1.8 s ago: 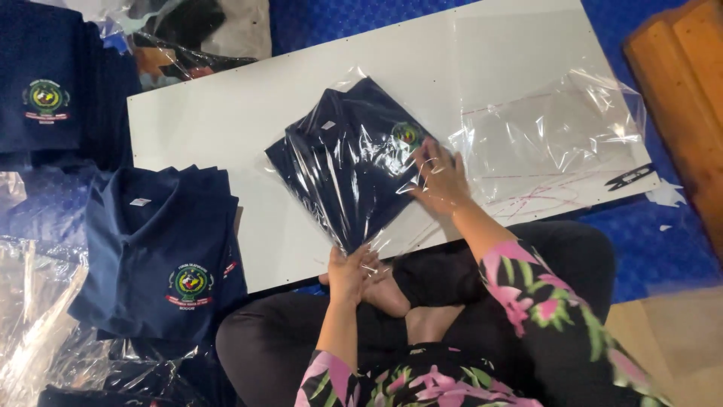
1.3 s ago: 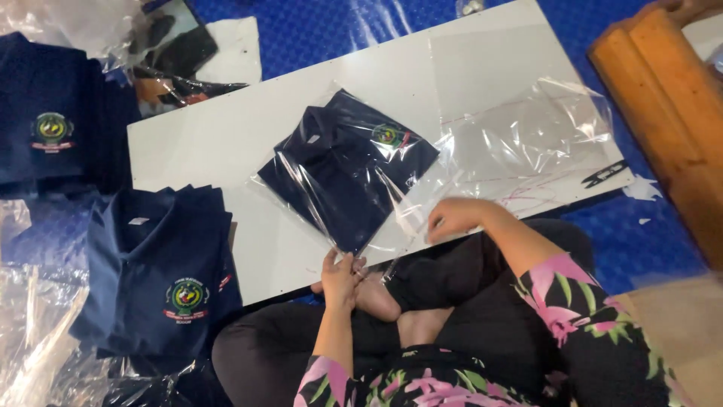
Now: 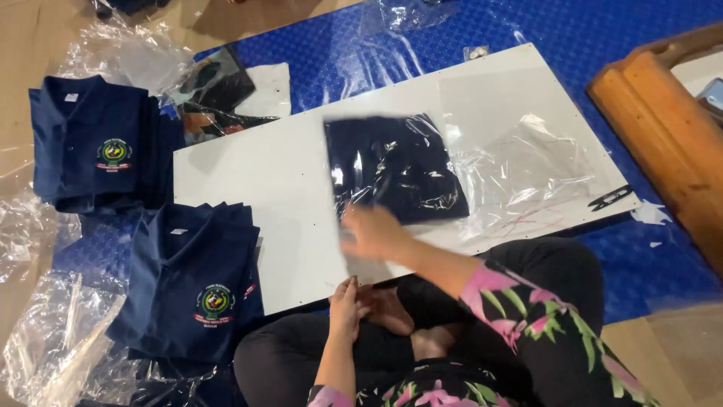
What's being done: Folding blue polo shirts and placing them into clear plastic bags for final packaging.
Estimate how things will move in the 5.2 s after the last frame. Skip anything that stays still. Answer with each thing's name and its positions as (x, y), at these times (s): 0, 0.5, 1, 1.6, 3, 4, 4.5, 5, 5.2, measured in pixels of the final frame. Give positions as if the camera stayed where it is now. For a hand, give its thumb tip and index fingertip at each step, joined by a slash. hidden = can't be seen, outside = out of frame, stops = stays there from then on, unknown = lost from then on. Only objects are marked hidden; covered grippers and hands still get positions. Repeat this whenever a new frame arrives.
navy polo shirt in clear bag: (393, 170) (380, 187) (370, 165) (370, 182) (361, 180) (367, 180) stops
left hand: (353, 278)/(356, 277) (332, 256)/(316, 260) (334, 236)/(333, 236) (335, 254)/(332, 255) (330, 273)/(323, 271) (333, 277)/(325, 271) (330, 267)/(337, 248) (331, 267)/(334, 258) (331, 266)/(334, 258)
right hand: (346, 237)/(354, 229) (447, 214)/(454, 200) (443, 188)/(448, 180) (440, 205)/(444, 204) (338, 271)/(338, 277) (616, 212)/(618, 210) (473, 205)/(460, 195) (449, 207)/(450, 211) (448, 208)/(446, 209)

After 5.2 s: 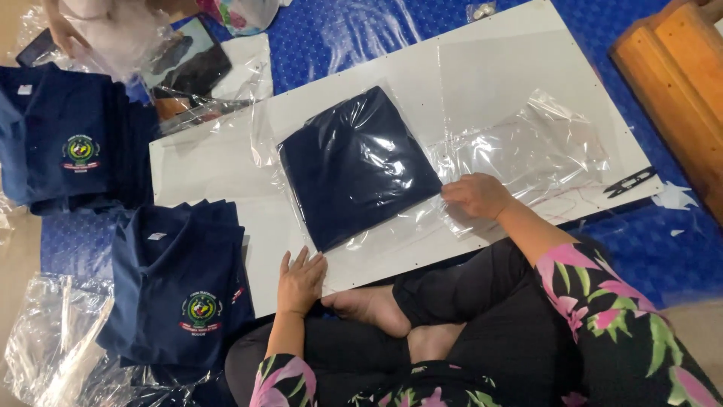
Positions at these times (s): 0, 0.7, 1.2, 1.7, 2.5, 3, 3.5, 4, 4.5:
navy polo shirt in clear bag: (358, 170) (365, 182) (367, 181) (367, 177) (340, 197) outside outside outside outside
left hand: (323, 267)/(326, 259) (314, 255)/(318, 256) (317, 251)/(315, 256) (349, 245)/(330, 225) (292, 266)/(296, 259) outside outside (267, 301)/(232, 297) (301, 275)/(275, 266)
right hand: (448, 200)/(445, 201) (450, 191)/(449, 200) (446, 185)/(452, 195) (442, 185)/(456, 186) (444, 209)/(444, 213) (439, 231)/(441, 224) (435, 234)/(437, 227) (440, 233)/(440, 224) (386, 236)/(383, 214)

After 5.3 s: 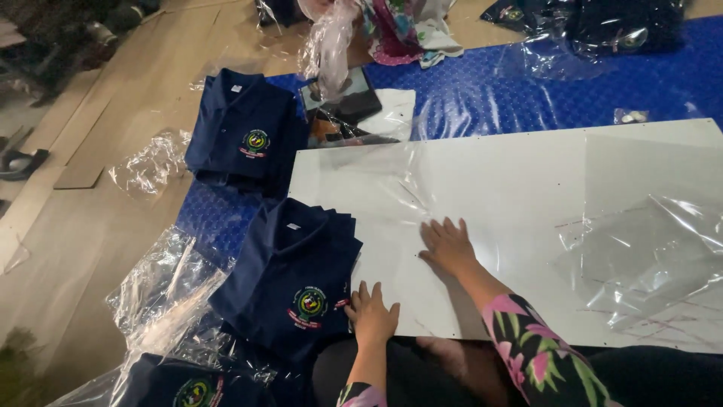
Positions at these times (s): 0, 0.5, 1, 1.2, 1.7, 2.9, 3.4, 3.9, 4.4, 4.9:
folded navy polo shirt: (285, 280) (287, 274) (287, 273) (295, 279) (341, 307) (387, 275) (526, 350) (719, 284) (687, 272) (670, 270)
flat clear plastic bag: (373, 187) (490, 228) (507, 250) (496, 246) (496, 246) (496, 246) (496, 246) (479, 242) (432, 281) (438, 260)
crinkled clear plastic bag: hidden hidden hidden hidden hidden hidden hidden hidden (435, 199) (444, 241)
left hand: (395, 304)/(377, 284) (317, 309)/(297, 314) (289, 336)/(286, 344) (321, 330)/(318, 338) (329, 317)/(324, 315) (429, 327)/(411, 282) (547, 356)/(540, 316) (498, 299)/(478, 275) (476, 314)/(465, 287) (486, 295)/(469, 271)
right hand: (421, 252)/(426, 224) (486, 326)/(487, 306) (448, 340)/(446, 326) (416, 329)/(406, 324) (381, 282)/(391, 281) (437, 329)/(433, 287) (554, 336)/(538, 312) outside (717, 276)/outside (708, 281)/(718, 276)

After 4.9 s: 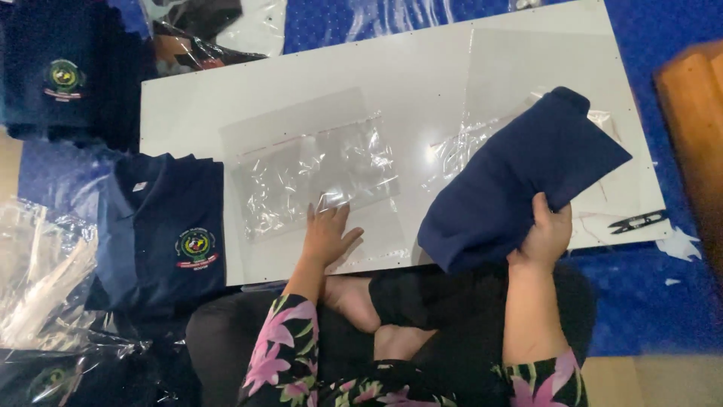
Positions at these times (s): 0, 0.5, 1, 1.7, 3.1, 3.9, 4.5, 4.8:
folded navy polo shirt: (520, 181) (530, 189) (608, 212) (565, 219) (464, 218) (432, 242) (411, 270) (416, 264)
flat clear plastic bag: (316, 198) (316, 198) (316, 198) (335, 192) (327, 160) (312, 181) (298, 194) (300, 188)
crinkled clear plastic bag: (316, 175) (356, 158) (500, 81) (481, 132) stops
left hand: (361, 226)/(347, 203) (367, 183)/(348, 170) (483, 141)/(480, 112) (376, 234)/(368, 203) (352, 238)/(346, 224) (328, 230)/(323, 223) (321, 237)/(313, 229) (307, 229)/(300, 228)
right hand: (547, 189)/(560, 181) (554, 183)/(564, 179) (599, 174)/(605, 168) (607, 217)/(607, 206) (487, 196)/(487, 184) (447, 215)/(444, 203) (426, 242)/(424, 226) (431, 238)/(429, 222)

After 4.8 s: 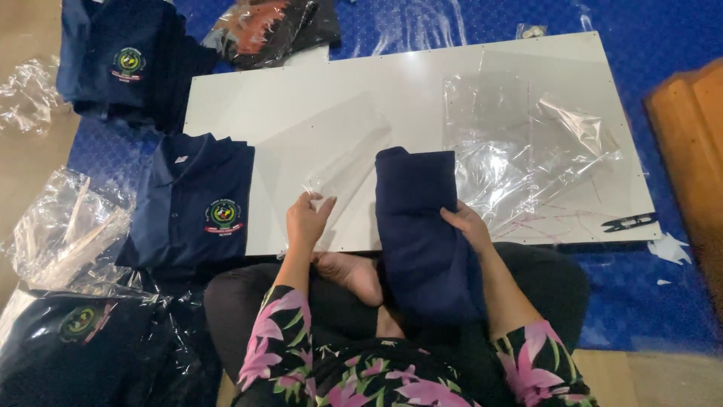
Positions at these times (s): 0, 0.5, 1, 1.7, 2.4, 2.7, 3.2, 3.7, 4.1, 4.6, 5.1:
folded navy polo shirt: (425, 235) (426, 232) (423, 233) (424, 231) (490, 195) (474, 197) (467, 201) (448, 207) (448, 210) (444, 211) (438, 219)
flat clear plastic bag: (322, 172) (323, 167) (325, 168) (322, 162) (342, 167) (338, 167) (341, 152) (294, 143) (282, 161) (264, 172) (319, 158)
left hand: (328, 200)/(321, 200) (324, 202)/(324, 198) (333, 197)/(329, 196) (315, 177)/(315, 173) (371, 220)/(373, 212) (359, 209)/(357, 205) (307, 167)/(311, 164) (296, 216)/(260, 207) (282, 218)/(247, 206) (284, 234)/(259, 211) (369, 230)/(360, 208)
right hand: (440, 209)/(439, 199) (442, 208)/(441, 199) (439, 208)/(438, 200) (443, 207)/(442, 197) (512, 169)/(516, 172) (497, 177)/(500, 175) (492, 181)/(492, 180) (464, 185)/(468, 181) (466, 188)/(469, 182) (461, 189)/(466, 183) (457, 195)/(457, 188)

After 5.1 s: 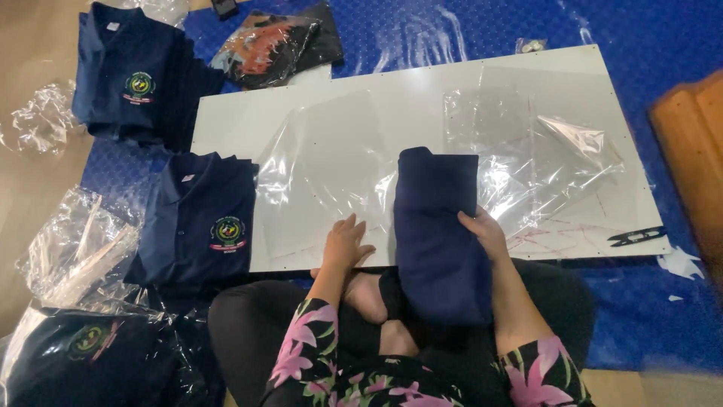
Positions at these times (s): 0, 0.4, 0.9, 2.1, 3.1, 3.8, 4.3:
folded navy polo shirt: (441, 235) (424, 255) (422, 244) (408, 257) (409, 273) (411, 270) (404, 276)
flat clear plastic bag: (322, 175) (326, 178) (327, 181) (336, 186) (370, 181) (395, 199) (390, 210)
left hand: (373, 245)/(363, 223) (357, 218)/(358, 216) (341, 201)/(342, 193) (350, 211)/(353, 196) (397, 226)/(408, 208) (398, 244)/(394, 214) (372, 240)/(369, 234)
right hand: (459, 211)/(460, 204) (434, 226)/(434, 214) (436, 222)/(436, 209) (417, 239)/(414, 223) (406, 245)/(408, 225) (409, 251)/(412, 211) (405, 250)/(409, 222)

